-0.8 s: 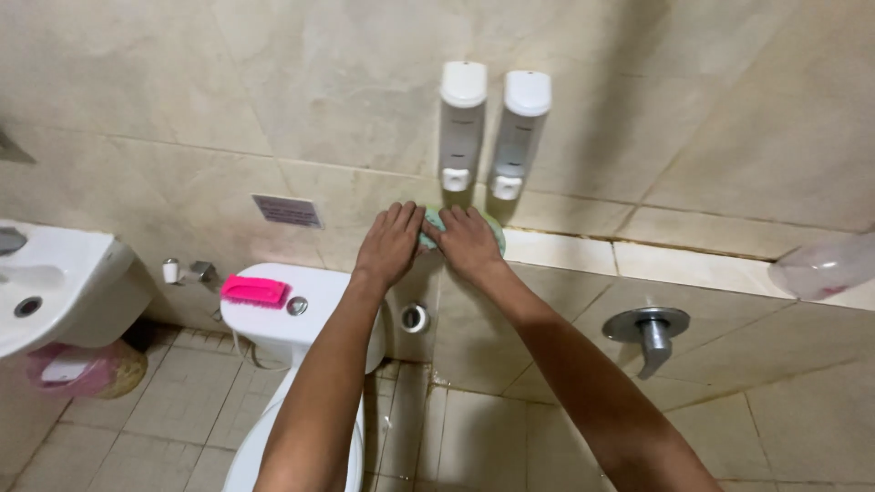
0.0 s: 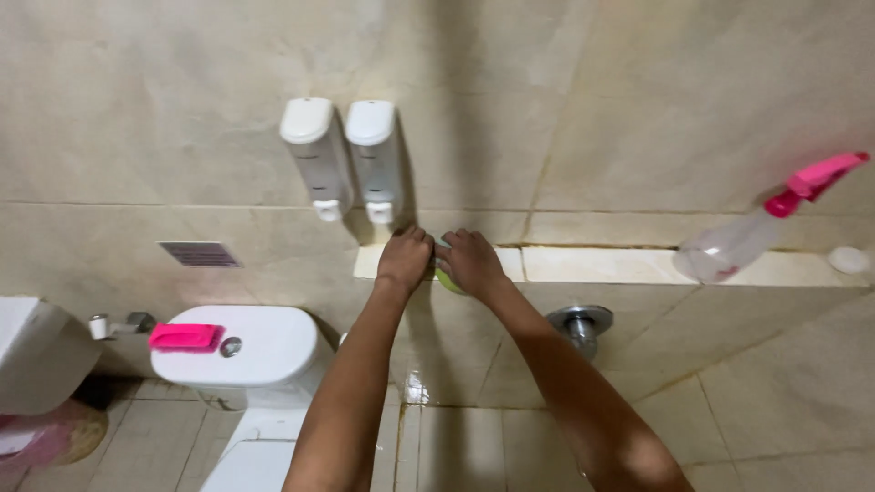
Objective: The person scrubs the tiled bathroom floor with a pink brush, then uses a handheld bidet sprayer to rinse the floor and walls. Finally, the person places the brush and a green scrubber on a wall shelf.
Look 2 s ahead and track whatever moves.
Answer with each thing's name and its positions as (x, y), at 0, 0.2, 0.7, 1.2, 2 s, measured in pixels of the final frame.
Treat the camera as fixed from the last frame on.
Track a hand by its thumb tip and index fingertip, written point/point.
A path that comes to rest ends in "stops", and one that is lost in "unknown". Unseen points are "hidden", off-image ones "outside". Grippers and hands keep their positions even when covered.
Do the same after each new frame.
green scrubber pad: (451, 265) (460, 261) (485, 240) (488, 247) (549, 275)
left hand: (424, 252)/(425, 248) (431, 256)/(430, 247) (446, 238)/(444, 234) (453, 253)/(450, 240) (507, 260)/(507, 258)
right hand: (439, 262)/(438, 251) (447, 261)/(445, 250) (457, 248)/(457, 238) (464, 255)/(466, 248) (525, 277)/(522, 267)

